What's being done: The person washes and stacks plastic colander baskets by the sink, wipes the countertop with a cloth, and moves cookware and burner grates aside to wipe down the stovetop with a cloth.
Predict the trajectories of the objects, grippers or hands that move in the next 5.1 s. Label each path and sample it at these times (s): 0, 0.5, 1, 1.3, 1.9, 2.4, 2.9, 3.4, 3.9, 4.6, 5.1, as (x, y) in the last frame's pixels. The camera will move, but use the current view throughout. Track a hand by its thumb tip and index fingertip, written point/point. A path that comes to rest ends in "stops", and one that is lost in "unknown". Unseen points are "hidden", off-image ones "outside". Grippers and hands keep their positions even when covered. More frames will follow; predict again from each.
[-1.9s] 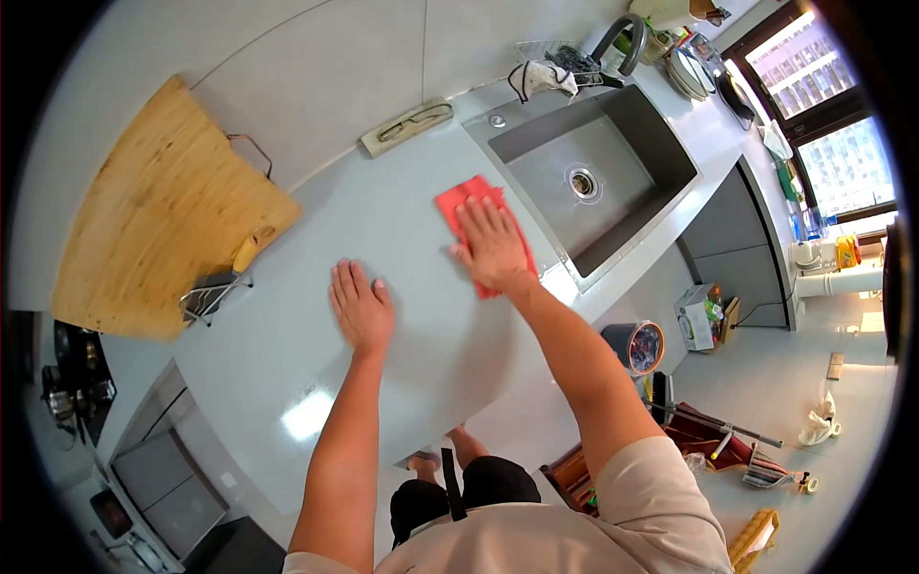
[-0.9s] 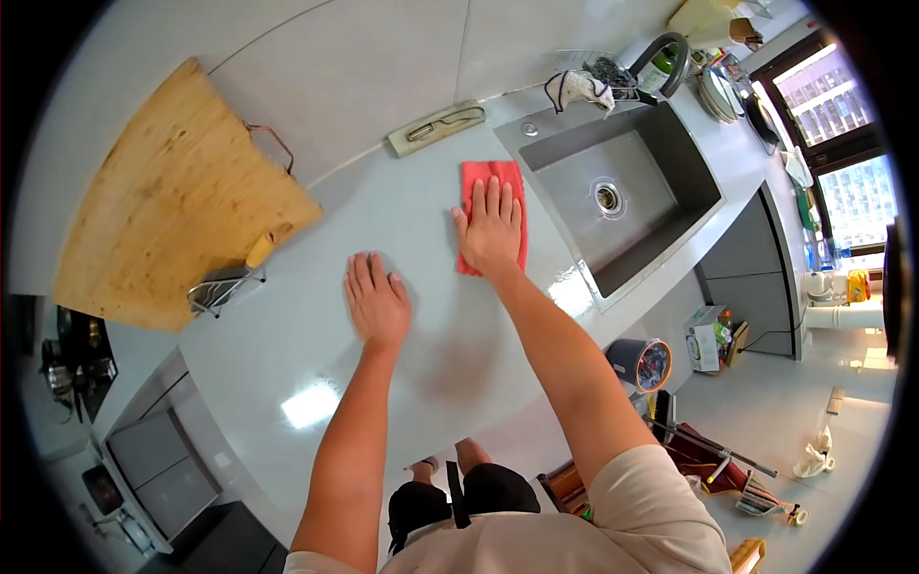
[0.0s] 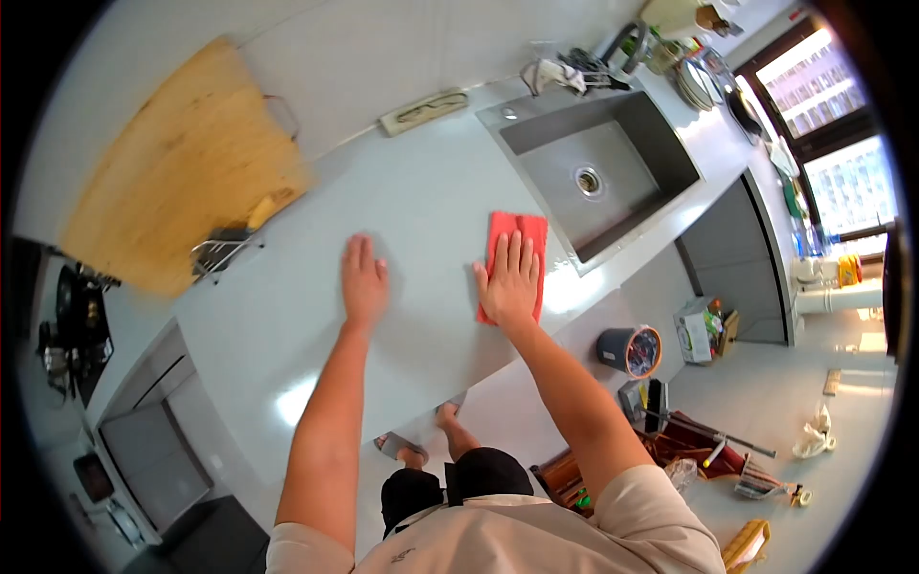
red cleaning cloth: (513, 267) (385, 309) (386, 288) (339, 388) (234, 436) (160, 346) (138, 286) (139, 300) (123, 319) (114, 332) (115, 323)
left hand: (377, 259)/(365, 239) (327, 306)/(311, 285) (324, 302)/(311, 281) (298, 366)/(285, 346) (226, 438)/(214, 419) (171, 376)/(163, 359) (139, 325)/(132, 312) (134, 324)/(127, 310) (125, 329)/(118, 314) (121, 338)/(115, 325) (120, 337)/(115, 325)
right hand: (478, 266)/(508, 236) (367, 323)/(361, 299) (363, 294)/(373, 255) (326, 392)/(326, 354) (233, 424)/(224, 395) (169, 348)/(166, 316) (146, 286)/(146, 261) (148, 297)/(151, 273) (135, 325)/(134, 301) (127, 338)/(123, 315) (125, 322)/(123, 300)

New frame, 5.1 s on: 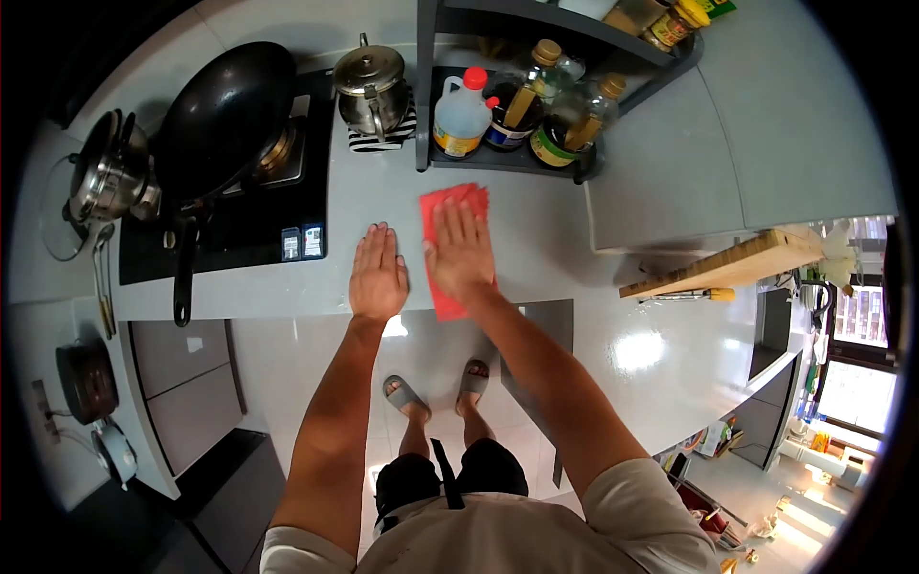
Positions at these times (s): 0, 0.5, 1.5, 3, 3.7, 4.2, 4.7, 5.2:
red cleaning cloth: (458, 250) (482, 275) (429, 279) (404, 252) stops
black wok: (224, 121) (224, 121) (224, 121) (216, 120) (226, 131) (299, 185) (561, 354) (639, 417)
left hand: (396, 258)/(389, 231) (397, 258)/(390, 231) (378, 270)/(379, 237) (200, 250)/(187, 233) (191, 290)/(187, 291) (236, 393)/(227, 391) (447, 490)/(436, 484) (556, 501)/(551, 497)
right hand: (429, 243)/(441, 206) (466, 265)/(462, 247) (399, 288)/(399, 249) (261, 172)/(279, 166) (255, 183)/(264, 182) (326, 309)/(334, 310) (541, 454)/(542, 450) (613, 482)/(611, 481)

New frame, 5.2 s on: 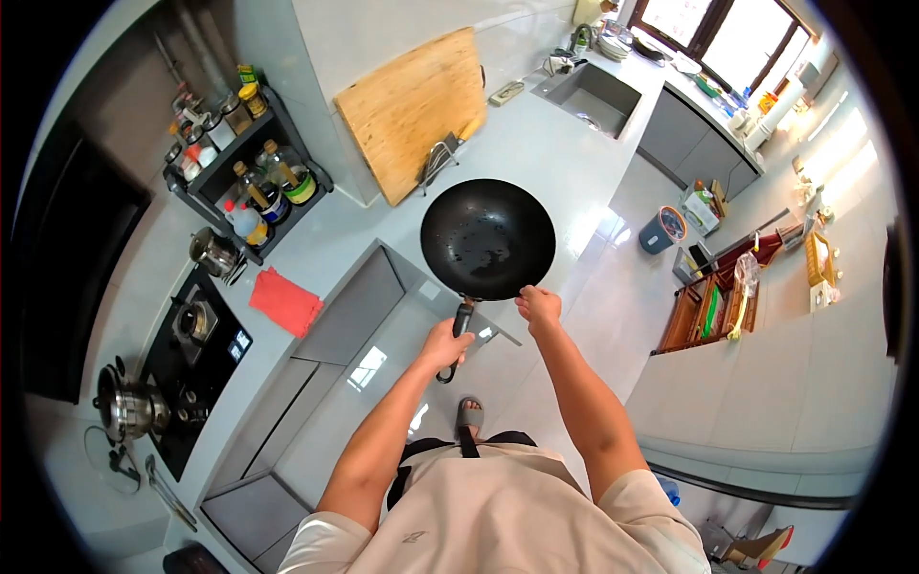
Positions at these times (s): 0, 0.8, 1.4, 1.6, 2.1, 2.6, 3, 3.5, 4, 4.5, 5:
steel oil pot with spout: (214, 251) (214, 251) (214, 251) (214, 251) (212, 250) (216, 251) (212, 259) (219, 267) (286, 260) (454, 238) (616, 216)
black and white striped mat: (233, 268) (233, 268) (233, 268) (233, 268) (232, 276) (241, 277) (233, 289) (234, 302) (297, 295) (439, 281) (582, 251)
left hand: (471, 337)/(464, 338) (458, 320)/(449, 312) (262, 351)/(264, 343) (239, 341)/(241, 334) (232, 294)/(230, 286) (235, 285)/(235, 284) (232, 300)/(230, 297) (202, 303)/(223, 289) (248, 284)/(284, 268) (382, 259)/(424, 243) (550, 209)/(569, 215)
right hand: (522, 290)/(523, 292) (509, 264)/(524, 259) (276, 317)/(275, 308) (243, 311)/(245, 306) (222, 265)/(228, 256) (221, 260)/(229, 256) (219, 266)/(225, 270) (229, 282)/(233, 288) (302, 294)/(306, 302) (485, 285)/(478, 291) (632, 252)/(622, 258)

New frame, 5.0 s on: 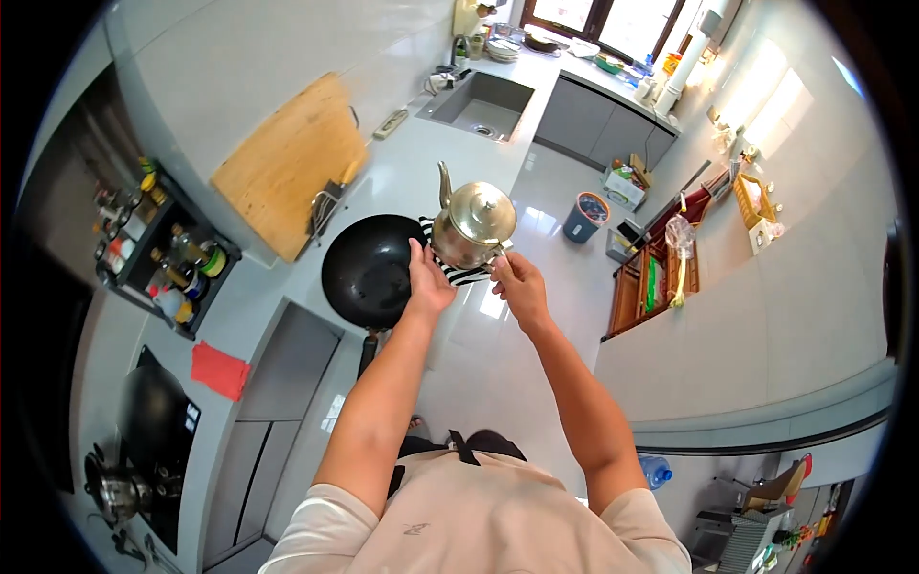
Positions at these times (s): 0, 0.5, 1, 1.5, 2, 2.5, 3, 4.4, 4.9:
steel oil pot with spout: (474, 225) (493, 187) (459, 194) stops
black and white striped mat: (459, 267) (482, 223) (464, 224) (457, 221) (457, 221) (457, 221) hidden hidden hidden
left hand: (410, 236)/(440, 235) (444, 206)/(465, 205) (430, 223)/(444, 233) (426, 225)/(443, 230) (253, 372)/(279, 344) (202, 426)/(209, 418) (189, 414)/(178, 398) (180, 403)/(170, 394) (179, 404)/(169, 393)
right hand: (498, 258)/(491, 266) (512, 206)/(508, 215) (484, 201)/(482, 206) (483, 201)/(490, 197) (303, 326)/(300, 318) (219, 389)/(214, 388) (199, 379)/(190, 365) (181, 383)/(173, 377) (178, 377)/(170, 372)

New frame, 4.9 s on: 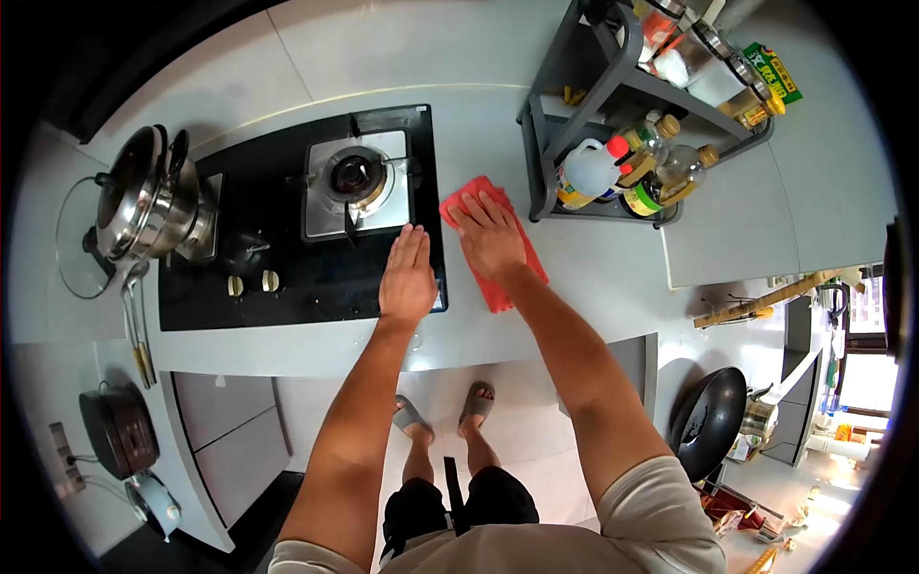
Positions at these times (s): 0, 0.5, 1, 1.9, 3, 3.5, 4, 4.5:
red cleaning cloth: (492, 244) (495, 323) (515, 294) (491, 322) (495, 328) (515, 334) (507, 303) (491, 319)
left hand: (423, 263)/(426, 233) (416, 281)/(425, 248) (427, 300)/(434, 269) (396, 332)/(409, 294) (357, 350)/(364, 316) (413, 337)/(425, 302) stops
right hand: (464, 231)/(457, 208) (472, 345)/(456, 325) (487, 290)/(498, 254) (469, 352)/(472, 314) (458, 345)/(475, 310) (504, 343)/(512, 318) (488, 291)/(485, 264) (476, 344)/(468, 321)

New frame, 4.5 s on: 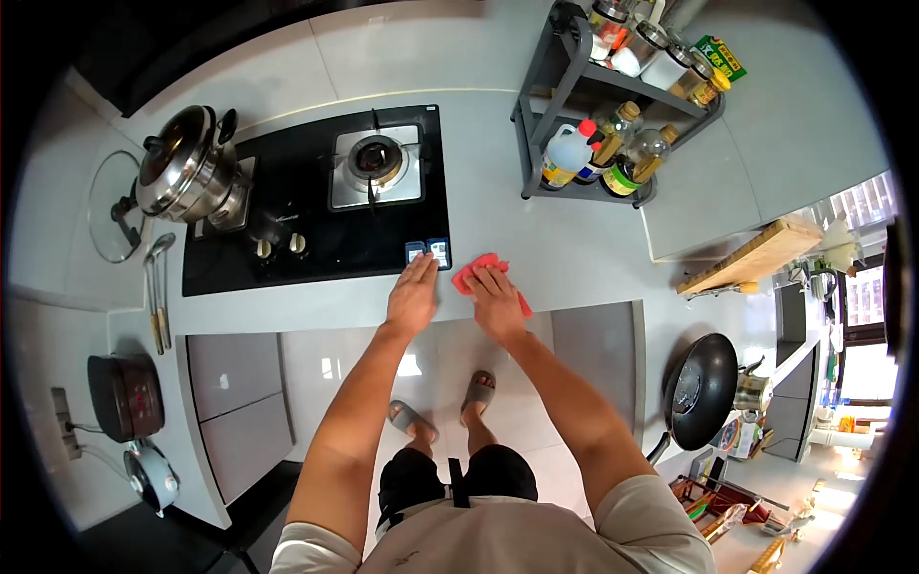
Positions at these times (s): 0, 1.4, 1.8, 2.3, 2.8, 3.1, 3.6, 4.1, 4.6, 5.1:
red cleaning cloth: (490, 284) (489, 215) (479, 195) (469, 138) (480, 143) (470, 133) (482, 135) (479, 159) (476, 151) (485, 215)
left hand: (424, 289)/(433, 262) (439, 207)/(439, 184) (424, 164)/(427, 133) (428, 131)/(424, 116) (426, 137)/(415, 114) (426, 143)/(416, 115) (425, 144)/(416, 114) (425, 144)/(417, 115) (416, 133)/(412, 120) (411, 153)/(410, 136)
right hand: (476, 298)/(469, 276) (464, 203)/(462, 180) (461, 180)/(458, 158) (450, 121)/(450, 103) (462, 121)/(473, 104) (446, 122)/(444, 106) (470, 112)/(482, 97) (459, 149)/(449, 136) (456, 140)/(445, 128) (465, 197)/(457, 186)

